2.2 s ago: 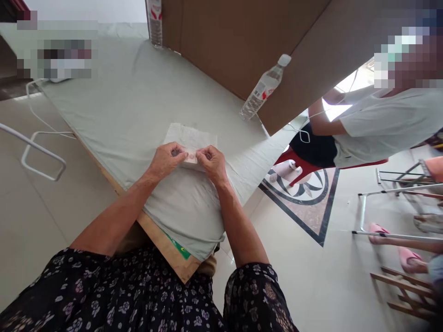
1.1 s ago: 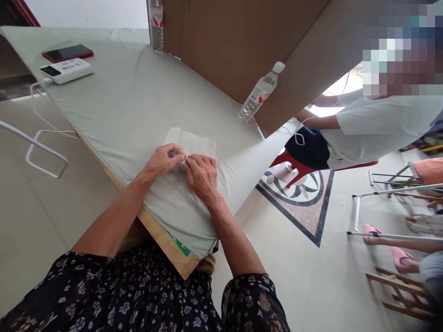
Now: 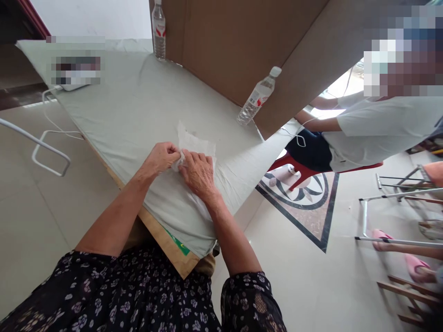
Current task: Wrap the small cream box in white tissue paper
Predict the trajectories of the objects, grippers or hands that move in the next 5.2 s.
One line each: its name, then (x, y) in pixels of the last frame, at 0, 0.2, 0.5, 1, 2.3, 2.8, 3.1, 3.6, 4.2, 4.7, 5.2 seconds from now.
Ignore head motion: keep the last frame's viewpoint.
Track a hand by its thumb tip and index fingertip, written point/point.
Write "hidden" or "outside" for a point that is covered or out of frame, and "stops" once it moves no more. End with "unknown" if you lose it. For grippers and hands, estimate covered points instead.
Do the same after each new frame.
white translucent wrapping sheet: (195, 148) (198, 150) (200, 154) (200, 154) (194, 149) (194, 150) (193, 150) (197, 150) (191, 167) (192, 164) (194, 160)
left hand: (179, 155)/(178, 156) (184, 159)/(186, 161) (188, 161)/(189, 162) (189, 164)/(192, 161) (188, 164)/(188, 152) (188, 165)/(193, 157) (188, 165)/(194, 158) (188, 165)/(192, 157) (189, 165)/(188, 162) (189, 167)/(190, 158) (188, 166)/(189, 156)
right hand: (182, 164)/(181, 155) (189, 164)/(185, 160) (205, 167)/(203, 161) (202, 161)/(216, 153) (196, 167)/(193, 147) (203, 157)/(203, 146) (192, 149)/(196, 149) (191, 150)/(194, 154) (189, 178)/(187, 163) (194, 157)/(193, 166) (200, 157)/(202, 156)

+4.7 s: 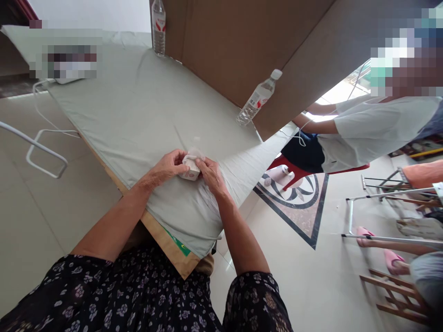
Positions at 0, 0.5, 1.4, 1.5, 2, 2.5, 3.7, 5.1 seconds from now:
left hand: (190, 168)/(190, 159) (188, 167)/(189, 157) (190, 172)/(192, 163) (190, 171)/(192, 163) (190, 168)/(188, 150) (190, 163)/(188, 157) (186, 160)/(186, 153) (177, 152)/(176, 146)
right hand: (195, 158)/(192, 167) (200, 158)/(202, 157) (199, 154)/(200, 150) (196, 154)/(198, 150) (187, 169)/(189, 158) (185, 163)/(186, 157) (189, 145)/(192, 150) (202, 159)/(204, 150)

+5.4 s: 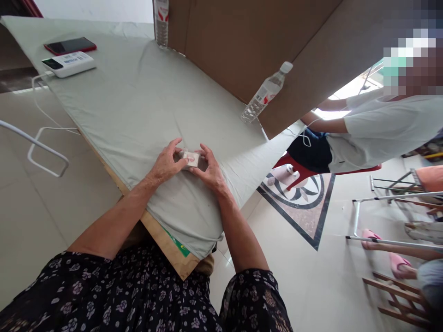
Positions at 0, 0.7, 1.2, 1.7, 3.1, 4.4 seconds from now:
small cream box: (191, 160) (190, 160) (193, 158) (190, 169) (187, 160) (186, 172)
white translucent wrapping sheet: (191, 160) (190, 161) (192, 156) (193, 153) (194, 147) (192, 154)
left hand: (186, 160)/(181, 139) (185, 160)/(181, 140) (186, 165)/(187, 139) (187, 159)/(189, 149) (161, 147)/(160, 138) (174, 166)/(181, 157)
right hand: (187, 169)/(198, 143) (196, 159)/(194, 155) (200, 140)/(197, 142) (209, 108)/(208, 113) (222, 145)/(225, 142) (192, 179)/(190, 166)

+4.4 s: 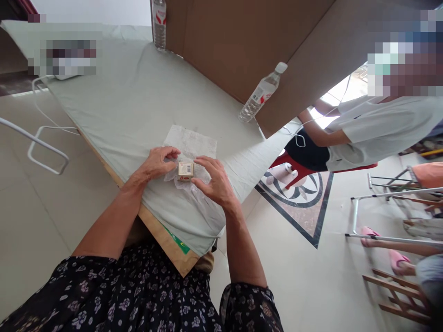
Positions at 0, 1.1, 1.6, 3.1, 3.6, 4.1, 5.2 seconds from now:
small cream box: (186, 171) (239, 158) (239, 158) (239, 158) (239, 158) (239, 158) (186, 152)
left hand: (173, 165)/(180, 156) (163, 164)/(169, 157) (180, 177)/(183, 152) (175, 165)/(178, 147) (178, 164)/(179, 145) (178, 163)/(179, 144) (178, 168)/(184, 142)
right hand: (191, 178)/(189, 165) (187, 179)/(193, 157) (188, 179)/(194, 158) (191, 153)/(195, 143) (192, 155)/(196, 143) (213, 146)/(217, 135) (184, 161)/(181, 143)

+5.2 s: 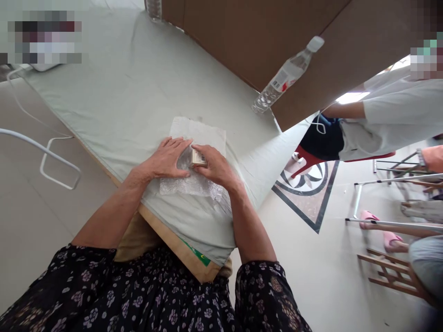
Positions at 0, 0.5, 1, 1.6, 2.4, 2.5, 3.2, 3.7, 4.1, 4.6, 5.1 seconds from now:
white translucent wrapping sheet: (195, 157) (195, 157) (195, 157) (195, 157) (199, 141) (199, 141) (201, 148) stops
left hand: (188, 173)/(193, 142) (187, 173)/(193, 143) (184, 163)/(193, 139) (193, 164)/(197, 149) (194, 158)/(186, 154) (194, 156)/(186, 155) (193, 160)/(188, 160) stops
right hand: (195, 166)/(190, 145) (197, 166)/(197, 149) (199, 169)/(199, 146) (198, 194)/(194, 180) (203, 154)/(203, 157) (202, 154)/(203, 157) (202, 160)/(203, 163) (212, 153)/(215, 161) (200, 169)/(197, 169) (220, 162)/(223, 150) (215, 165)/(217, 156)

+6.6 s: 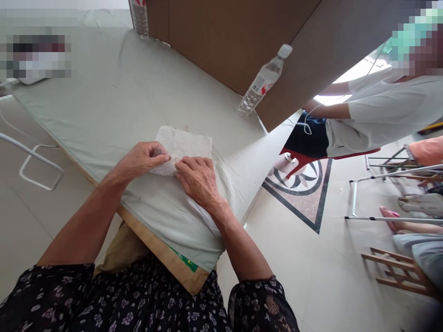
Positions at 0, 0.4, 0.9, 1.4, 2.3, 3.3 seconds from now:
white translucent wrapping sheet: (182, 150) (181, 150) (180, 150) (186, 147) (192, 148) (191, 153)
left hand: (169, 158)/(164, 161) (159, 158)/(152, 160) (159, 159)/(151, 155) (168, 159)/(164, 157) (179, 162)/(181, 159) (181, 164)/(182, 162)
right hand: (178, 172)/(175, 169) (178, 168)/(174, 166) (179, 167)/(174, 167) (179, 167)/(173, 168) (197, 170)/(189, 169) (196, 162)/(210, 149)

